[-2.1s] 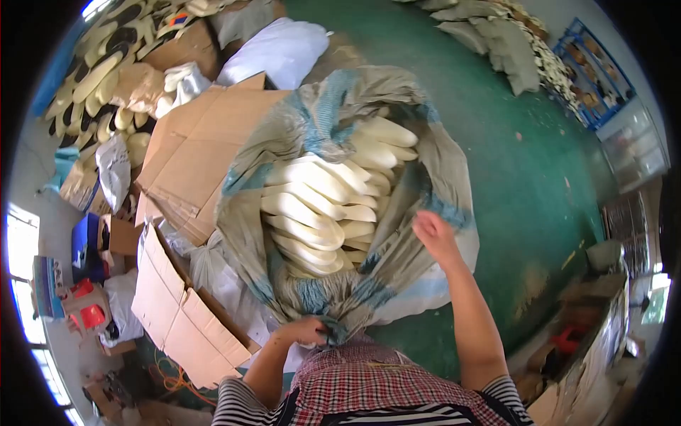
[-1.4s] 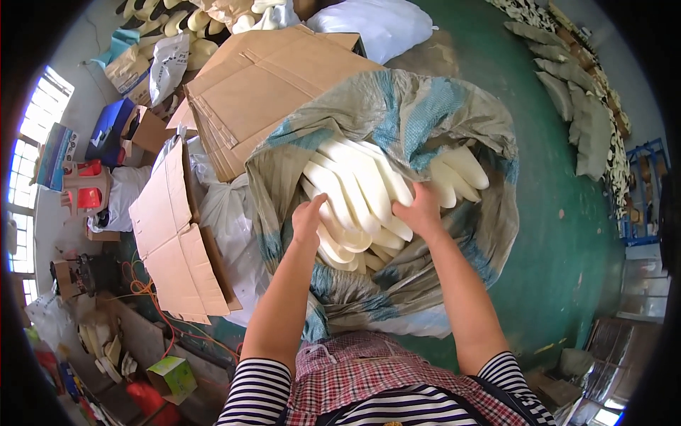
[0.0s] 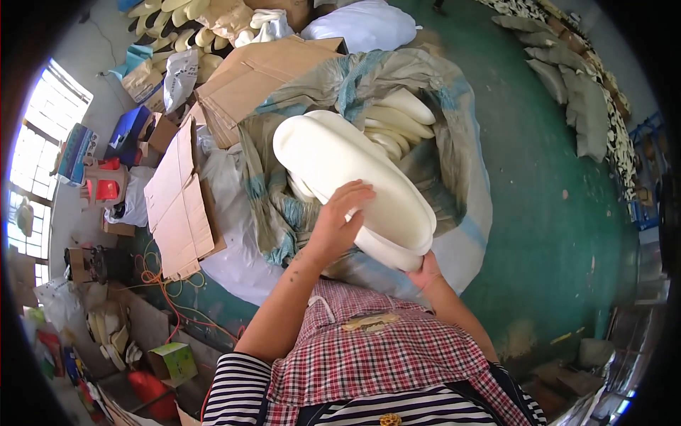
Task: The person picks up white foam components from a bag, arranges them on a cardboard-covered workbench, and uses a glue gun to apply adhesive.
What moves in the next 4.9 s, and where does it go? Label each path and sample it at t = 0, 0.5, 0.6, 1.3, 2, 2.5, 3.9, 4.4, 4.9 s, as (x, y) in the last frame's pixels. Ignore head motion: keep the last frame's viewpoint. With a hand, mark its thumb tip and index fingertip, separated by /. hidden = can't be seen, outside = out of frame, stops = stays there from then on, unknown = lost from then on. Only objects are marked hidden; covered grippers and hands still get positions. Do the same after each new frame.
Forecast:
stack of white foam pieces: (356, 190) (362, 190) (362, 191) (367, 190) (372, 191) (380, 199) (387, 186) stops
long white foam piece: (356, 181) (362, 182) (362, 181) (361, 181) (374, 178) (360, 173) (346, 181) (345, 182) (340, 183)
left hand: (362, 218)/(375, 200) (350, 217)/(358, 193) (350, 214)/(356, 191) (368, 191)/(338, 186) (366, 183)/(356, 177) (347, 184)/(342, 171) (334, 202)/(328, 185) stops

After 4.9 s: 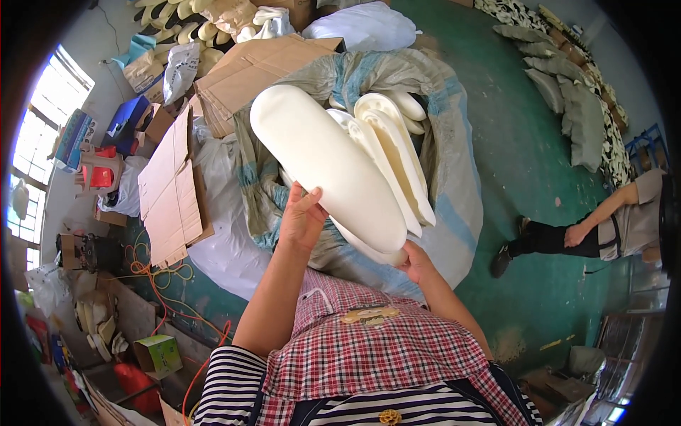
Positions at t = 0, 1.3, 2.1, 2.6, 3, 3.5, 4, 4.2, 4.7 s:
stack of white foam pieces: (383, 179) (375, 183) (375, 183) (375, 183) (375, 183) (371, 174) (373, 164) (363, 166) (340, 167)
long white foam piece: (329, 168) (287, 197) (262, 199) (262, 218) (321, 203) (365, 192) (365, 189) (337, 201) (342, 195)
left hand: (320, 191)/(313, 171) (289, 182)/(327, 162) (259, 190)/(295, 164) (252, 215)/(273, 199) (295, 206)/(313, 199) (371, 214)/(365, 208) (365, 211)/(360, 205) (327, 220)/(323, 213) (336, 215)/(334, 211)
right hand: (402, 237)/(395, 239) (335, 293)/(324, 275) (345, 280)/(334, 266) (400, 243)/(410, 226) (428, 209)/(447, 198) (413, 209)/(423, 187) (406, 204)/(420, 182) (388, 204)/(402, 179) (394, 203)/(406, 175)

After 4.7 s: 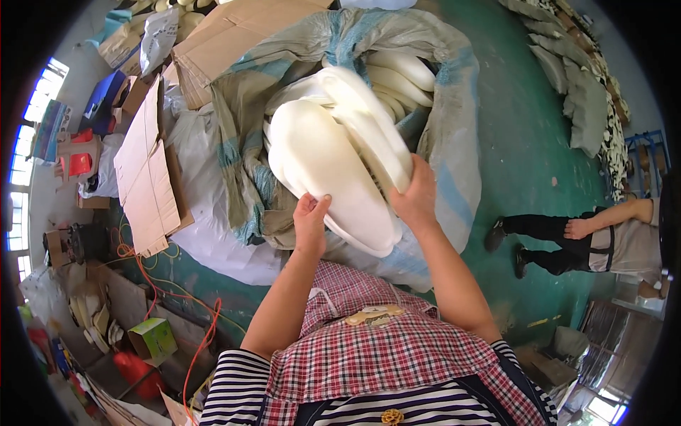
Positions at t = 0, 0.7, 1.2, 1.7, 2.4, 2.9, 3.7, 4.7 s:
stack of white foam pieces: (340, 160) (353, 167) (408, 209) (423, 374) outside outside outside outside
long white foam piece: (335, 174) (334, 181) (349, 213) hidden hidden hidden hidden hidden
long white foam piece: hidden hidden hidden (460, 341) outside outside outside outside
flat brown cardboard sheet: (147, 173) (147, 173) (147, 173) (147, 173) (147, 173) (147, 173) (147, 173) (141, 194)
left hand: (329, 197)/(326, 192) (297, 179)/(299, 182) (327, 168)/(352, 190) (397, 298)/(392, 313) outside outside outside (274, 421)/(275, 421)
right hand: (395, 185)/(412, 154) (380, 201)/(407, 164) (400, 240)/(432, 219) (408, 389)/(448, 395) outside outside (231, 407)/(228, 401) (155, 171)/(162, 169)

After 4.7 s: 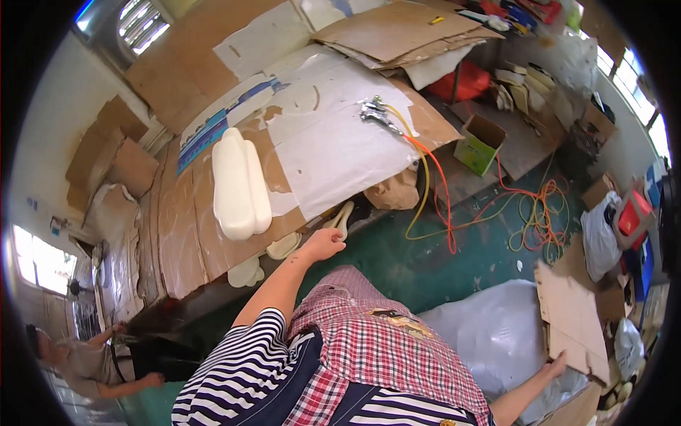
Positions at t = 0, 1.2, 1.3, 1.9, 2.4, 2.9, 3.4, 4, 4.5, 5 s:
long white foam piece: (232, 186) (251, 191) (246, 189) (252, 145) (304, 105) (317, 94) stops
flat brown cardboard sheet: (571, 319) (296, 109) (293, 114) (296, 109) (296, 109) (299, 105) (305, 98) (307, 105) (301, 104) (295, 97)
metal glue spray gun with hoses: (378, 114) (378, 114) (378, 114) (378, 114) (378, 114) (378, 114) (394, 133) (401, 97) (388, 95) (390, 96)
left hand: (348, 245)/(346, 235) (246, 226)/(248, 236) (241, 225)/(244, 232) (255, 194)/(255, 191) (281, 191)/(281, 194) (297, 179)/(301, 186) (290, 168)/(289, 171) (295, 178)/(296, 180) (289, 169)/(289, 177) (270, 151)/(269, 155)
right hand: (564, 360)/(560, 358) (312, 140)/(312, 146) (311, 164)/(311, 173) (265, 173)/(268, 171) (321, 115)/(321, 111) (347, 106)/(352, 101) (405, 131)/(412, 128) (413, 93)/(412, 95) (387, 88)/(389, 78) (360, 81)/(372, 86)

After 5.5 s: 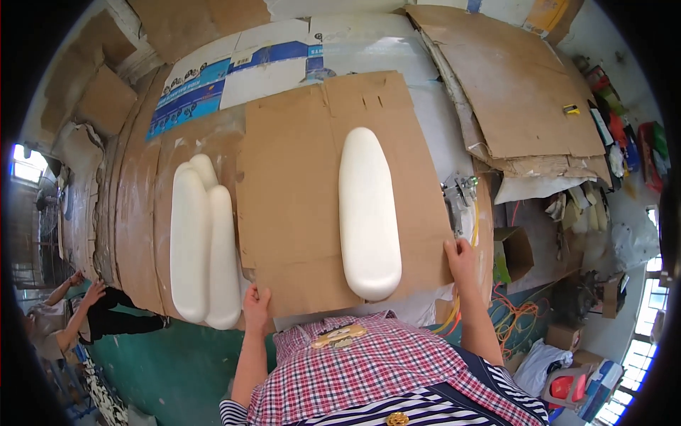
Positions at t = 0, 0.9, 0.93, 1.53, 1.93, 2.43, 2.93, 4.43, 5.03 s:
long white foam piece: (368, 213) (366, 243) (365, 247) (330, 265) (315, 268) (337, 205) (326, 238) (296, 282) (289, 299)
flat brown cardboard sheet: (335, 197) (330, 227) stops
left hand: (263, 287)/(259, 280) (274, 300)/(270, 293) (281, 302)/(278, 296) (279, 287)/(277, 259) (266, 234)/(272, 192) (334, 281)/(322, 247) (305, 275)/(308, 246) (297, 302)/(291, 259) (295, 294)/(295, 257)
right hand: (444, 242)/(449, 246) (381, 289)/(395, 280) (377, 292)/(391, 282) (350, 289)/(360, 272) (375, 294)/(375, 266) (380, 256)/(373, 234) (369, 281)/(368, 233) (361, 305)/(361, 242) (358, 291)/(358, 242)

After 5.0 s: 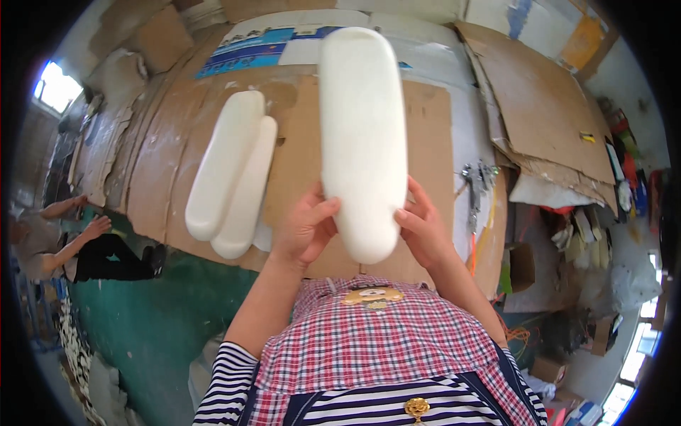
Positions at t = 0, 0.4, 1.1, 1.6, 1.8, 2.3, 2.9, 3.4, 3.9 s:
long white foam piece: (364, 144) (388, 182) (404, 172) (404, 172) (404, 175) (401, 164) (410, 162) (392, 104) (399, 145)
long white foam piece: (223, 165) (221, 162) (317, 194) (399, 179) (401, 177) (395, 174) (399, 184) (379, 135) (396, 153)
left hand: (338, 196)/(342, 170) (208, 199)/(188, 202) (240, 178)/(237, 137) (372, 173)/(352, 168) (392, 191)/(379, 182) (382, 187)/(372, 182) (357, 226)/(379, 179) (320, 186)/(308, 172) (376, 200)/(365, 192)
right hand: (398, 210)/(399, 176) (420, 222)/(428, 211) (415, 223)/(429, 192) (417, 190)/(425, 184) (424, 187)/(425, 185) (414, 190)/(417, 186) (411, 217)/(411, 171) (396, 166)/(404, 145) (405, 179)/(418, 169)

